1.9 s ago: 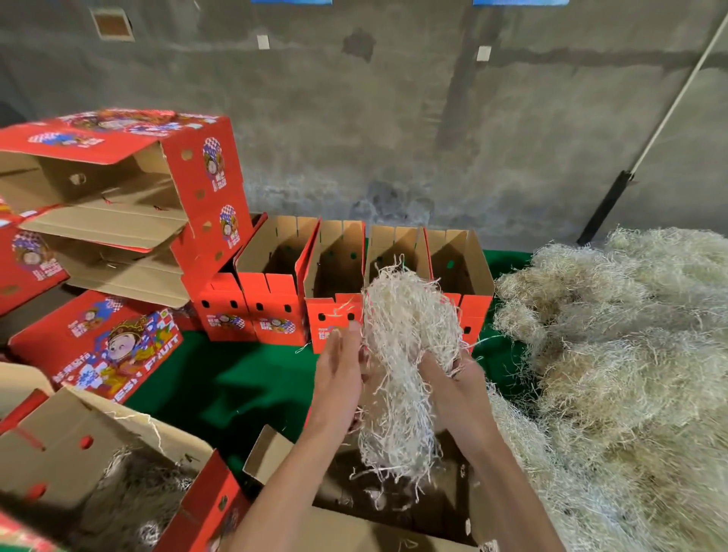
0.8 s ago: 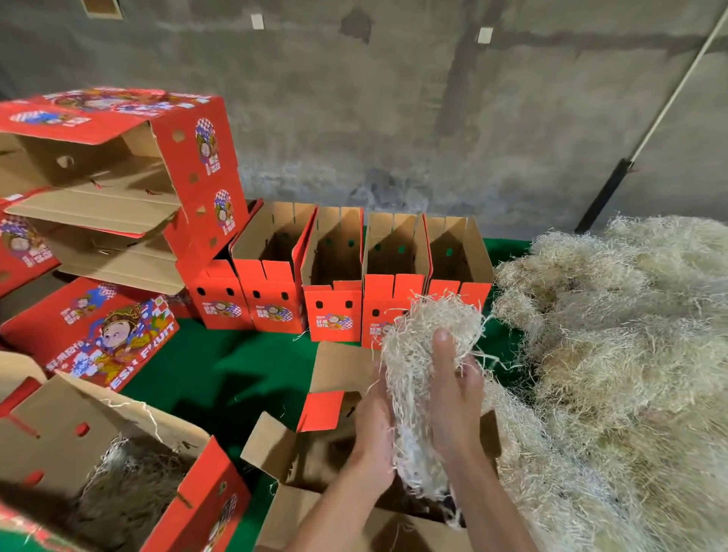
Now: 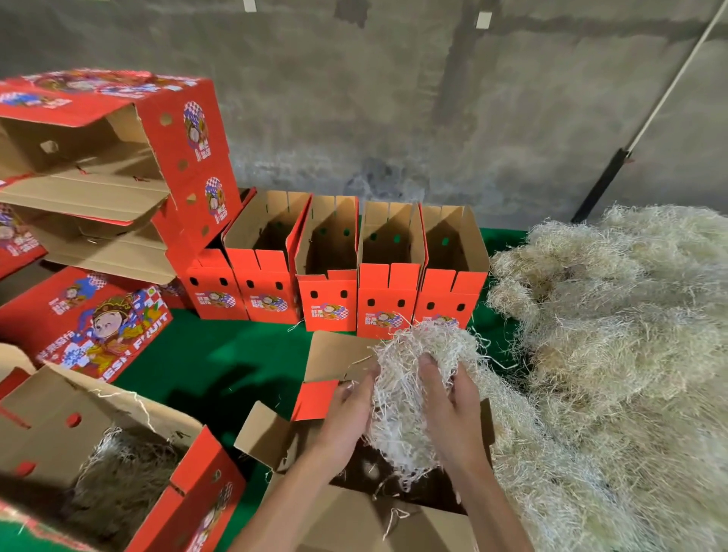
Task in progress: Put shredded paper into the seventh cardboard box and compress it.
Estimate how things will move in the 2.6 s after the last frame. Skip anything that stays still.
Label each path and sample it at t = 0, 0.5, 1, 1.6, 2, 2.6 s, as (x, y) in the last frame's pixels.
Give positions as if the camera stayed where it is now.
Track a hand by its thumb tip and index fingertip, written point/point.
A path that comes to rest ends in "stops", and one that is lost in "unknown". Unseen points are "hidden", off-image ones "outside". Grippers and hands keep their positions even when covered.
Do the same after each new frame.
clump of shredded paper: (414, 396) (410, 421) (366, 445) (370, 448) (370, 467) (366, 477)
left hand: (373, 361)/(372, 376) (338, 392)/(333, 380) (346, 408)/(317, 405) (338, 433)/(320, 398) (348, 449)/(358, 433) (323, 458)/(334, 437)
right hand: (422, 358)/(423, 360) (415, 401)/(424, 402) (374, 408)/(386, 394) (405, 450)/(406, 424) (382, 450)/(378, 444) (391, 460)/(390, 436)

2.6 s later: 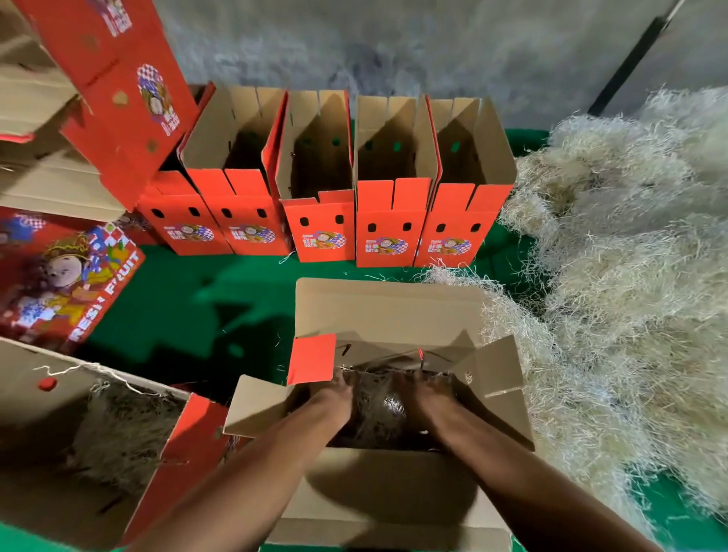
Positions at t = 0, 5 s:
right hand: (403, 397)/(400, 371) (391, 392)/(398, 399)

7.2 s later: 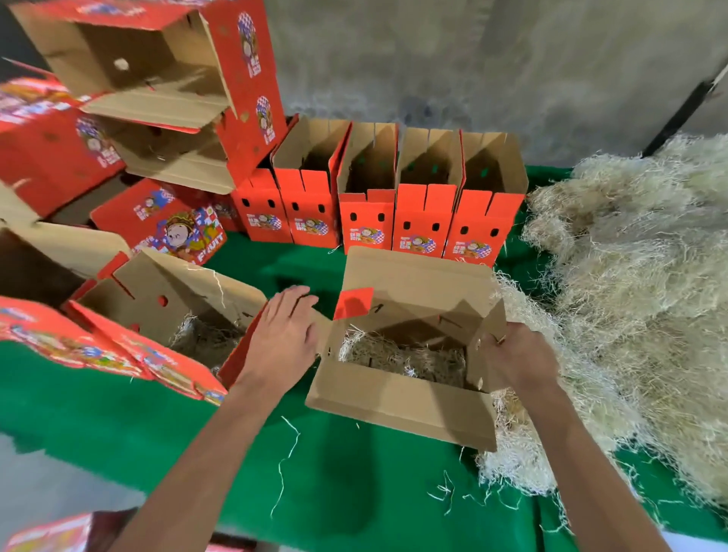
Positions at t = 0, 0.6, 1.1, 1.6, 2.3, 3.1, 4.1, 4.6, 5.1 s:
red cardboard fruit box: (407, 351) (403, 397) (376, 410) (363, 419) (306, 480) (295, 491) (192, 441) (150, 418) (149, 410)
left hand: (308, 326)/(311, 299) (255, 333)/(251, 327) (301, 343)/(305, 316) (305, 386)/(291, 345) (267, 461)/(234, 406) (242, 436)/(241, 386) (188, 370)/(164, 336) (165, 366)/(141, 336) (44, 288)/(68, 316)
right hand: (487, 335)/(499, 348) (508, 384)/(517, 405) (484, 407)/(485, 424) (464, 417)/(471, 428) (393, 459)/(411, 499) (404, 467)/(427, 500) (292, 408)/(290, 422) (247, 386)/(249, 398) (236, 384)/(237, 397)

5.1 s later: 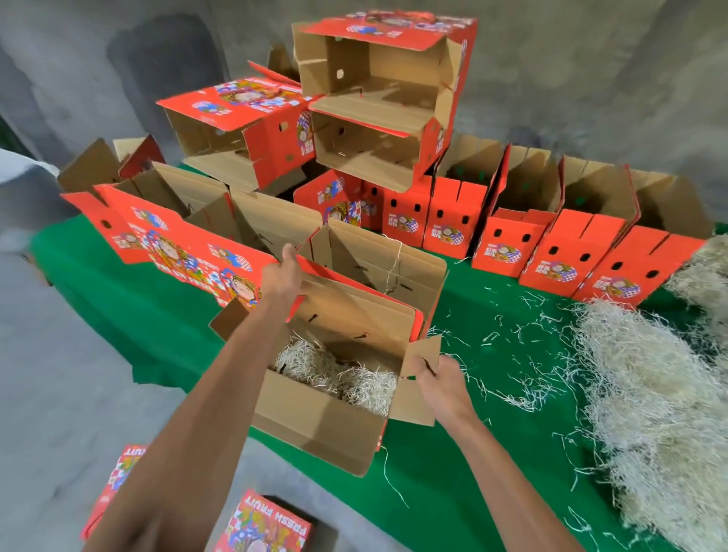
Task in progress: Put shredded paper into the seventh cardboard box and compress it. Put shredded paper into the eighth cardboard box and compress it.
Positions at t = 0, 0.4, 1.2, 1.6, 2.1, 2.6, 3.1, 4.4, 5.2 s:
red cardboard fruit box: (330, 364) (305, 356) (232, 314) (284, 333) stops
red cardboard fruit box: (578, 225) (578, 225) (578, 225) (578, 225) (578, 225) (578, 225) (588, 213) (613, 320) (614, 388)
left hand: (289, 245)/(286, 271) (296, 251)/(270, 269) (312, 287)/(294, 277) (331, 290)/(337, 286) (499, 297)/(505, 295) (639, 306)/(650, 305) (596, 214)/(606, 194) (583, 336)/(586, 340) (615, 327)/(594, 354)
right hand: (416, 360)/(413, 372) (390, 347)/(386, 361) (310, 317)/(310, 317) (341, 301)/(332, 299) (503, 312)/(491, 310) (630, 318)/(619, 318) (611, 220)/(624, 205) (630, 320)/(630, 346) (629, 349)/(625, 368)

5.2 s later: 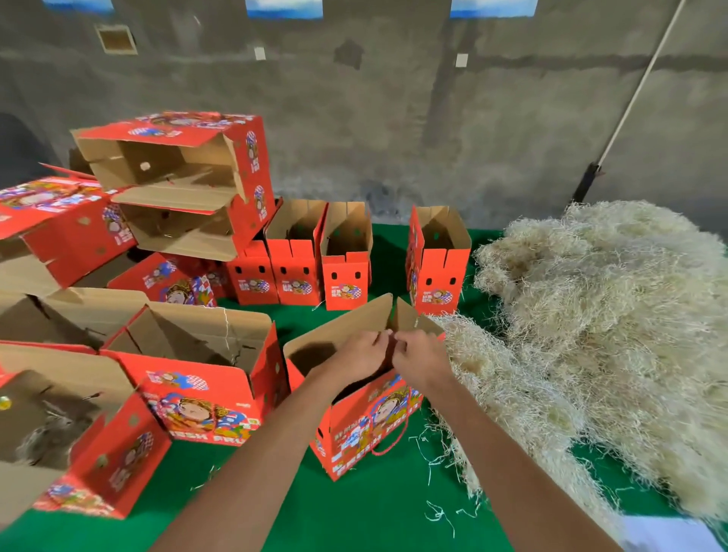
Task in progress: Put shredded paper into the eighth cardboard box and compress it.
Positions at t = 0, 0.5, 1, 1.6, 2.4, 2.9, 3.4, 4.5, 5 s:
red cardboard fruit box: (362, 385) (359, 376) (390, 336) stops
clump of shredded paper: hidden hidden (444, 329) (436, 336) (391, 245) (392, 237) (384, 250) (383, 269) (368, 279)
left hand: (387, 333)/(382, 360) (374, 321)/(371, 295) (409, 337)/(398, 335) (412, 292)/(404, 317) (390, 228)/(391, 243) (390, 247)/(375, 254) (375, 236)/(358, 244) (320, 251)/(337, 252) (336, 290)/(336, 292)
right hand: (401, 347)/(399, 363) (424, 323)/(425, 333) (437, 339)/(448, 316) (449, 348)/(445, 346) (400, 229)/(395, 216) (413, 223)/(414, 229) (395, 246)/(404, 230) (450, 254)/(441, 257) (387, 288)/(383, 278)

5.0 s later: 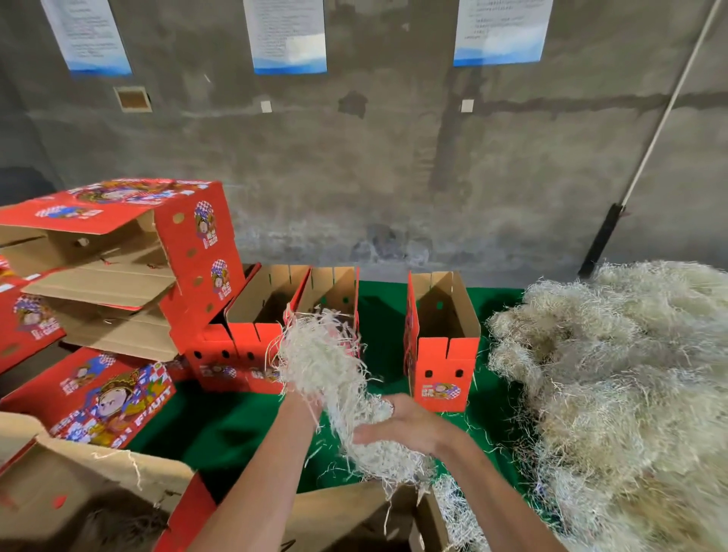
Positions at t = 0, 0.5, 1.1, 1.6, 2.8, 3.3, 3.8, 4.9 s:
clump of shredded paper: (339, 393) (342, 383) (371, 420) (305, 387) (292, 359) (327, 439) (328, 537) outside
left hand: (303, 398)/(305, 396) (299, 387)/(311, 389) (309, 438)/(330, 457) (274, 372)/(278, 382) (296, 354)/(281, 352) (315, 459)/(303, 451) (272, 487)/(261, 504) (257, 484)/(280, 475)
right hand: (350, 436)/(353, 404) (396, 411)/(418, 387) (450, 422)/(452, 440) (498, 433)/(506, 462) (387, 367)/(368, 390) (342, 436)/(339, 446) (391, 477)/(395, 545) (386, 493)/(370, 494)

